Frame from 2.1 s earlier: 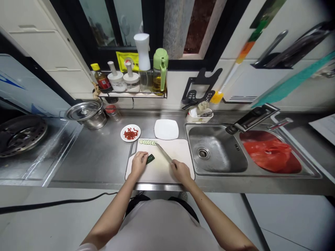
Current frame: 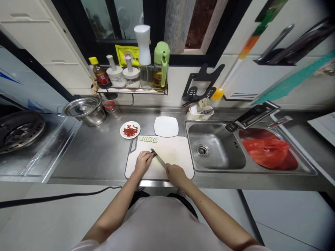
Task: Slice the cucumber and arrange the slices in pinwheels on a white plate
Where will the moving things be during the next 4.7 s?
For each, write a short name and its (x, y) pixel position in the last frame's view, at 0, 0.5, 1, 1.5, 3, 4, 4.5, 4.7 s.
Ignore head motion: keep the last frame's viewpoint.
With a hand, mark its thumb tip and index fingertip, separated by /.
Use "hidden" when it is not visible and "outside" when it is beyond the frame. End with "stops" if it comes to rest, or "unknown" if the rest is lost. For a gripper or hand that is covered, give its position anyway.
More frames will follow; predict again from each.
kitchen knife with black handle: (161, 161) (160, 160) (158, 157) (158, 158) (154, 155) (159, 161) (154, 154) (153, 153)
right hand: (168, 169)/(167, 169) (167, 167)/(166, 167) (164, 164)/(163, 165) (164, 164)/(162, 164) (161, 162)/(159, 162) (165, 168)/(164, 168) (160, 161)/(159, 160) (158, 158)/(156, 157)

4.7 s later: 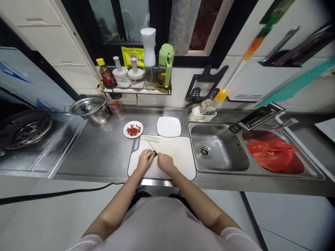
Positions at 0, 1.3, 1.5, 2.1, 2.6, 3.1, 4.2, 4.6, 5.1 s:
kitchen knife with black handle: (155, 152) (161, 159) (160, 158) (156, 153) (156, 153) (159, 156) (171, 160) stops
round cucumber slice: hidden hidden hidden hidden hidden hidden (160, 153) (161, 155) (158, 144)
left hand: (154, 154)/(156, 154) (154, 154)/(156, 154) (154, 154)/(156, 154) (154, 154)/(156, 153) (154, 154)/(156, 154) (154, 154)/(156, 154) (160, 153)/(159, 149) (161, 155)/(161, 153) (157, 144)/(158, 143)
right hand: (160, 158)/(159, 157) (166, 166)/(166, 166) (166, 165)/(165, 165) (161, 159)/(160, 159) (161, 158)/(159, 157) (164, 163)/(164, 163) (176, 162)/(173, 155) (177, 163)/(174, 156) (180, 166)/(178, 158)

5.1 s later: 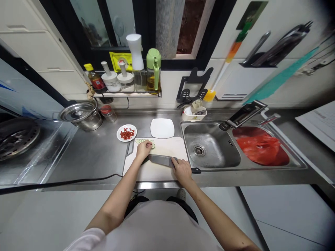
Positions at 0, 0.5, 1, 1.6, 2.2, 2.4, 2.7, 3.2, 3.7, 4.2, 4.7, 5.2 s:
kitchen knife with black handle: (167, 162) (171, 160) (171, 160) (171, 158) (171, 153) (171, 153) (171, 152) (170, 152) (171, 152) (172, 151) stops
dark green cucumber piece: (146, 159) (146, 159) (146, 159) (146, 159) (147, 157) (147, 158) (145, 157) (121, 146) (122, 147) stops
left hand: (151, 146)/(152, 145) (152, 141)/(154, 139) (153, 141)/(154, 141) (151, 139)/(153, 138) (151, 159)/(149, 152) (148, 162)/(148, 153) (144, 160)/(146, 153) (123, 146)/(121, 144) (124, 148)/(121, 144) (125, 146)/(118, 143) (154, 143)/(153, 140) (154, 143)/(154, 140)
right hand: (175, 166)/(172, 158) (178, 165)/(176, 159) (177, 163)/(176, 158) (179, 164)/(177, 158) (177, 157)/(177, 155) (177, 157)/(177, 154) (177, 157)/(177, 155) (176, 157)/(176, 155) (176, 156)/(176, 154) (178, 156)/(178, 155) stops

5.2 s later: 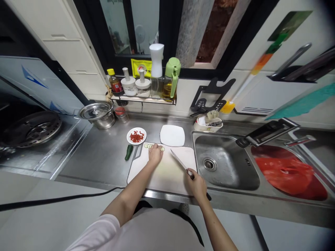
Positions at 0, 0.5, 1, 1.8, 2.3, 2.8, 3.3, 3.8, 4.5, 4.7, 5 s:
kitchen knife with black handle: (182, 164) (182, 165) (179, 166) (167, 171) stops
round cucumber slice: (162, 149) (162, 149) (156, 159) stops
left hand: (162, 150)/(162, 147) (161, 150)/(163, 148) (154, 159)/(155, 158) (151, 157)/(152, 157) (151, 157)/(152, 157) (152, 157)/(152, 156) (151, 158)/(152, 156) (152, 157)/(152, 157) (154, 160)/(152, 158) stops
right hand: (188, 172)/(188, 169) (188, 173)/(188, 171) (183, 175)/(184, 175) (172, 178)/(173, 180) (171, 178)/(171, 179) (172, 177)/(172, 178) (173, 178)/(170, 177) (173, 179)/(171, 177) (172, 177)/(170, 176) (173, 178)/(170, 177) (174, 179)/(172, 179)

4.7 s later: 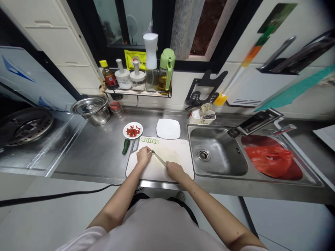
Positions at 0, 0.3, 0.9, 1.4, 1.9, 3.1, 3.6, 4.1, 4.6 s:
kitchen knife with black handle: (162, 161) (163, 162) (163, 161) (162, 160) (161, 160) (171, 158) (171, 157) (172, 157) (174, 159)
round cucumber slice: (151, 152) (151, 152) (152, 152) (151, 151) (151, 151) hidden (143, 145) stops
right hand: (170, 167)/(168, 167) (171, 169)/(169, 169) (171, 168)/(169, 169) (169, 167)/(167, 167) (169, 167)/(167, 167) (177, 165)/(177, 167) (177, 165)/(176, 165) (178, 165)/(177, 166) (180, 166)/(179, 167)

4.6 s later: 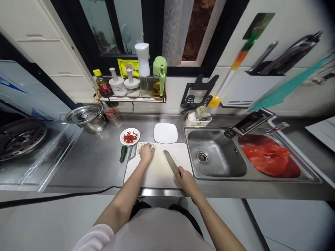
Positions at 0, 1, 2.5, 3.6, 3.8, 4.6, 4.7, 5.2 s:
kitchen knife with black handle: (172, 164) (172, 165) (159, 170) stops
round cucumber slice: (154, 147) (153, 159) stops
left hand: (153, 147)/(151, 147) (152, 159)/(153, 157) (148, 157)/(149, 157) stops
right hand: (178, 171)/(178, 173) (178, 173)/(179, 175) (167, 179)/(165, 177) stops

